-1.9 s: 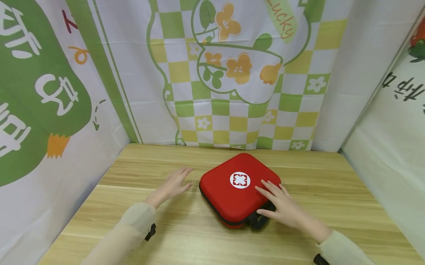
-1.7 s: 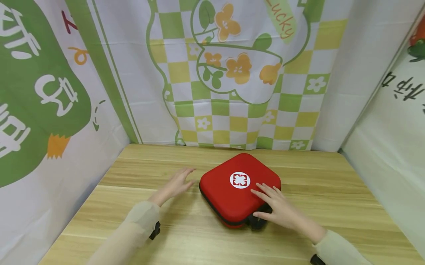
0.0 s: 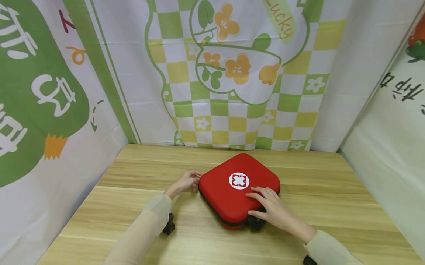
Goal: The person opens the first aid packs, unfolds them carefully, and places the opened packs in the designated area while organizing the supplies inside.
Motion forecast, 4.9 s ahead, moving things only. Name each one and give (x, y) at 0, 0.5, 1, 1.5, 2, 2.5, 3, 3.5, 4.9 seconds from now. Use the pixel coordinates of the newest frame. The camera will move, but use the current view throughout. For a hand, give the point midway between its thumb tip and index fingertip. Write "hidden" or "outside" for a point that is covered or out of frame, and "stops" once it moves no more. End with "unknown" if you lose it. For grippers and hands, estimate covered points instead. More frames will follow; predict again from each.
left hand: (205, 178) (204, 178) (200, 180) (198, 188) (208, 208) (216, 220) (226, 225) (222, 224) (195, 191)
right hand: (250, 203) (250, 203) (250, 204) (251, 204) (250, 204) (245, 202) (244, 202) (256, 190) (256, 211)

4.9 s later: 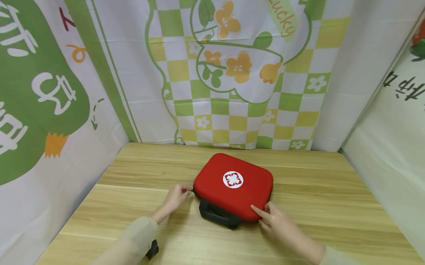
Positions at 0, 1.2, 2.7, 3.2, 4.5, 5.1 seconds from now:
left hand: (195, 190) (201, 173) (220, 223) (228, 232) (196, 220) (189, 201)
right hand: (256, 210) (239, 220) (238, 219) (238, 219) (246, 192) (247, 200)

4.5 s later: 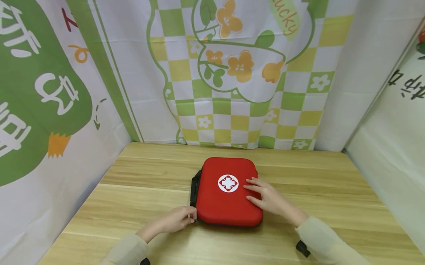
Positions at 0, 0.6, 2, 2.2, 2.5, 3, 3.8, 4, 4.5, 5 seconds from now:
red first aid case: (228, 191) (230, 191) (238, 196) stops
left hand: (198, 220) (191, 201) (198, 183) (197, 188) (198, 200) (205, 217) (219, 233) (223, 234) (226, 233) (221, 212)
right hand: (248, 192) (249, 201) (242, 216) (242, 216) (242, 215) (239, 213) (239, 212) (239, 212) (241, 211) (260, 207)

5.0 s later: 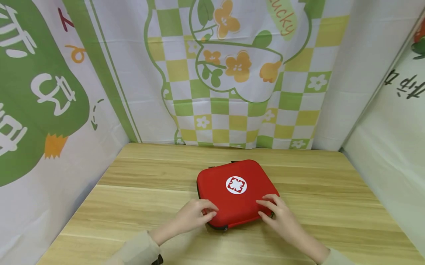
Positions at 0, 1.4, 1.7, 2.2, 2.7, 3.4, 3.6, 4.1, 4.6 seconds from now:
red first aid case: (237, 193) (235, 193) (232, 192) (227, 192) (223, 192) (222, 194) (222, 194) (222, 192) (223, 189)
left hand: (219, 211) (207, 175) (202, 180) (197, 189) (196, 199) (197, 206) (197, 206) (196, 199) (203, 191)
right hand: (258, 206) (268, 201) (265, 193) (260, 184) (256, 179) (251, 177) (251, 180) (251, 187) (240, 194)

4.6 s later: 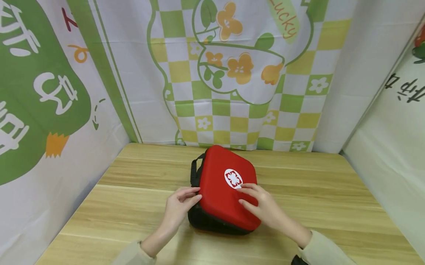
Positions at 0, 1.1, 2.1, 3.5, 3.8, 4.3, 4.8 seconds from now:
red first aid case: (224, 190) (232, 191) (245, 194) (249, 197) (245, 197) (241, 198) (239, 200)
left hand: (204, 191) (239, 185) (206, 186) (188, 197) (185, 197) (183, 196) (178, 198)
right hand: (242, 195) (241, 195) (279, 192) (322, 207) (319, 211) (313, 215) (309, 220)

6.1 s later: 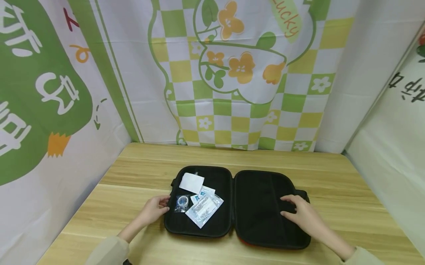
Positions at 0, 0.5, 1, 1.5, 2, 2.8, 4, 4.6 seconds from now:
flat teal and white medical packet: (204, 209) (204, 209) (204, 209) (204, 209) (201, 211) (198, 209) (220, 181) (244, 174)
right hand: (282, 205) (249, 197) (224, 200) (213, 208) (209, 211) (207, 209) (226, 175) (251, 168)

